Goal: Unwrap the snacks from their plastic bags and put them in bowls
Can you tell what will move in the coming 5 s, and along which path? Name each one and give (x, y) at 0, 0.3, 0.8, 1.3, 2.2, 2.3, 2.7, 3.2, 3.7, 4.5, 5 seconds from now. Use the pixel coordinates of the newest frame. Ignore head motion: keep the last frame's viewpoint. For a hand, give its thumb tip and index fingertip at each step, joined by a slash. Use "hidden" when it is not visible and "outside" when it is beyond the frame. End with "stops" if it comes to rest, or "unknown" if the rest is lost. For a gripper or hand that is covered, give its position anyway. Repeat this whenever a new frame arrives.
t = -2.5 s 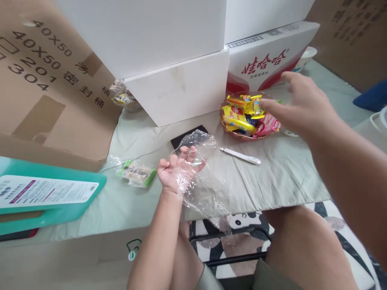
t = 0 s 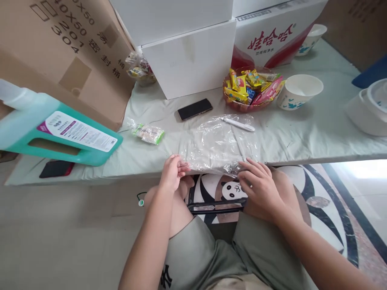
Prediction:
clear plastic bag: (219, 147) (223, 155) (229, 155) (228, 154) (228, 150) (230, 150) (228, 149) (227, 148) (225, 154) (232, 172) (229, 166)
left hand: (184, 157)/(180, 159) (187, 166)/(184, 158) (202, 174)/(201, 176) (201, 150)/(193, 151) (205, 156)/(198, 148) (215, 169)/(213, 162) (202, 167)/(210, 168) (215, 172)/(217, 157) (206, 169)/(216, 164) (222, 161)/(222, 159) (219, 162)/(221, 155)
right hand: (242, 178)/(239, 181) (254, 186)/(251, 187) (262, 186)/(264, 188) (266, 154)/(268, 151) (259, 130)/(257, 127) (259, 130)/(257, 127) (260, 129)/(260, 126) (233, 171)/(230, 152) (242, 169)/(234, 158) (233, 158)/(230, 157) (237, 160)/(231, 153)

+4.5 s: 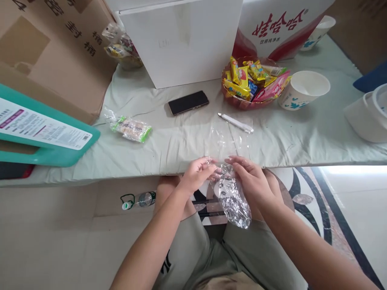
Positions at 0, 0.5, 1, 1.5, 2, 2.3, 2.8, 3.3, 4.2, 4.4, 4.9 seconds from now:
clear plastic bag: (229, 179) (225, 171) (238, 205) (226, 189) (219, 182) (219, 180) (223, 194) (224, 181) (227, 139) (231, 126) (258, 112)
left hand: (219, 166)/(218, 162) (214, 167)/(217, 157) (209, 184)/(215, 183) (201, 175)/(211, 177) (210, 182)/(209, 161) (212, 174)/(210, 173) (202, 179)/(203, 183) (209, 184)/(207, 170) (227, 138)/(223, 145) (230, 122)/(227, 129) (256, 121)/(251, 111)
right hand: (231, 163)/(226, 161) (235, 165)/(228, 156) (247, 186)/(242, 185) (248, 172)/(251, 175) (236, 176)/(237, 161) (231, 183)/(230, 179) (238, 184)/(237, 185) (238, 185)/(239, 177) (230, 142)/(227, 139) (235, 134)/(225, 130) (265, 111)/(257, 113)

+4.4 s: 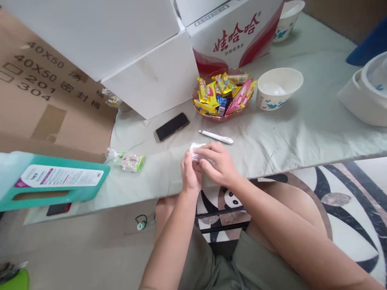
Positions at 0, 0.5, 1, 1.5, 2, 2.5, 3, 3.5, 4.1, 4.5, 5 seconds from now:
clear plastic bag: (197, 151) (222, 131) (232, 123) (277, 90) stops
clear plastic bag: (126, 160) (126, 160) (126, 160) (126, 160) (126, 160) (126, 160) (129, 158) (153, 156) (210, 159) (208, 143) (206, 146)
green-edged cracker packets: (130, 162) (130, 162) (130, 162) (130, 162) (130, 162) (130, 162) (133, 161) (154, 158) (207, 160) (208, 144) (207, 146)
left hand: (194, 149)/(199, 151) (224, 139)/(218, 130) (234, 114)/(221, 120) (265, 87)/(273, 89) (296, 51)/(292, 62) (161, 173)/(149, 187) (139, 157)/(138, 157) (160, 158)/(148, 152) (213, 169)/(209, 146) (216, 146)/(205, 123) (205, 137)/(204, 135)
right hand: (201, 159)/(193, 156) (226, 130)/(222, 131) (239, 117)/(234, 117) (246, 119)/(243, 118) (251, 119)/(250, 120) (206, 148)/(220, 157) (198, 158)/(211, 164) (199, 154)/(212, 161) (203, 145)/(200, 139) (208, 144)/(201, 139) (210, 148)/(206, 133)

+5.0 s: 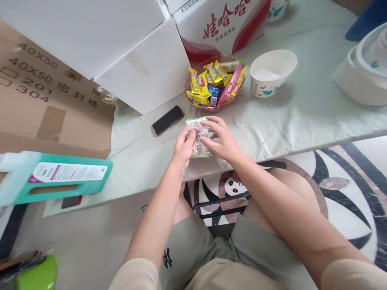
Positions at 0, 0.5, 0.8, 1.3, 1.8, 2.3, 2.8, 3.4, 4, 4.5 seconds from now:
clear plastic bag: (199, 138) (195, 140) (190, 141) (191, 141) (189, 140) (185, 139) (193, 141) (198, 142) (200, 139) (206, 149)
green-edged cracker packets: (199, 138) (195, 140) (191, 140) (192, 140) (190, 140) (186, 139) (193, 142) (203, 141) (207, 137) (212, 141)
white utility knife: (212, 129) (214, 131) (218, 133) (199, 140) (196, 149) (223, 136) (228, 125) stops
left hand: (197, 129)/(197, 128) (192, 134)/(187, 133) (184, 137)/(172, 132) (182, 137)/(176, 130) (178, 138)/(170, 133) (173, 137)/(165, 133) (185, 138)/(177, 136) (170, 143)/(169, 145) (181, 152)/(185, 153) (186, 158)/(195, 150)
right hand: (202, 139)/(198, 125) (221, 137)/(217, 131) (226, 139)/(224, 140) (202, 148)/(216, 163) (199, 157)/(212, 170) (222, 144)/(230, 154) (215, 137)/(213, 123) (229, 130)/(225, 131) (233, 131)/(229, 128) (227, 154)/(219, 155)

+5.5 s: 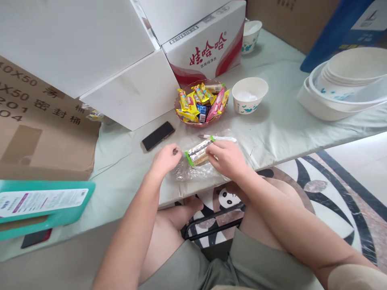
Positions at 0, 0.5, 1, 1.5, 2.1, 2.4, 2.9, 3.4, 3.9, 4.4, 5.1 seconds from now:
clear plastic bag: (200, 161) (192, 155) (197, 157) (200, 159) (194, 166) (189, 169) (198, 164) (203, 157) (204, 160) (202, 155) (192, 150)
green-edged cracker packets: (200, 152) (206, 147) (223, 133) (209, 77) (197, 100) stops
left hand: (181, 153)/(180, 154) (182, 137)/(183, 144) unknown
right hand: (210, 154)/(205, 154) (204, 155)/(197, 138) (219, 133)/(218, 131) (209, 62)/(223, 48) (206, 147)/(202, 126) (204, 157)/(197, 146) (222, 132)/(221, 130) (223, 128)/(225, 129) (224, 129)/(225, 131) (229, 121)/(225, 121) (223, 129)/(227, 131)

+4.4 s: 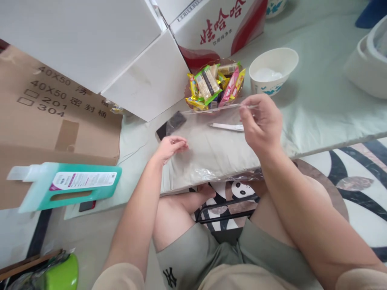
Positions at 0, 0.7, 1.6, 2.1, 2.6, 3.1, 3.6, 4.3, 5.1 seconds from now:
clear plastic bag: (212, 145) (201, 141) (204, 148) (204, 148) (201, 157) (201, 157) (201, 163) (208, 156) (202, 142)
left hand: (189, 143)/(185, 141) (160, 135)/(160, 134) (171, 146)/(166, 138) (170, 146)/(165, 146) unknown
right hand: (242, 107)/(238, 108) (235, 117)/(240, 119) (225, 129)/(222, 115) (234, 129)/(229, 128) (218, 147)/(213, 145) (211, 166)/(199, 157) (207, 172)/(209, 172) (211, 156)/(205, 151) (226, 131)/(224, 117)

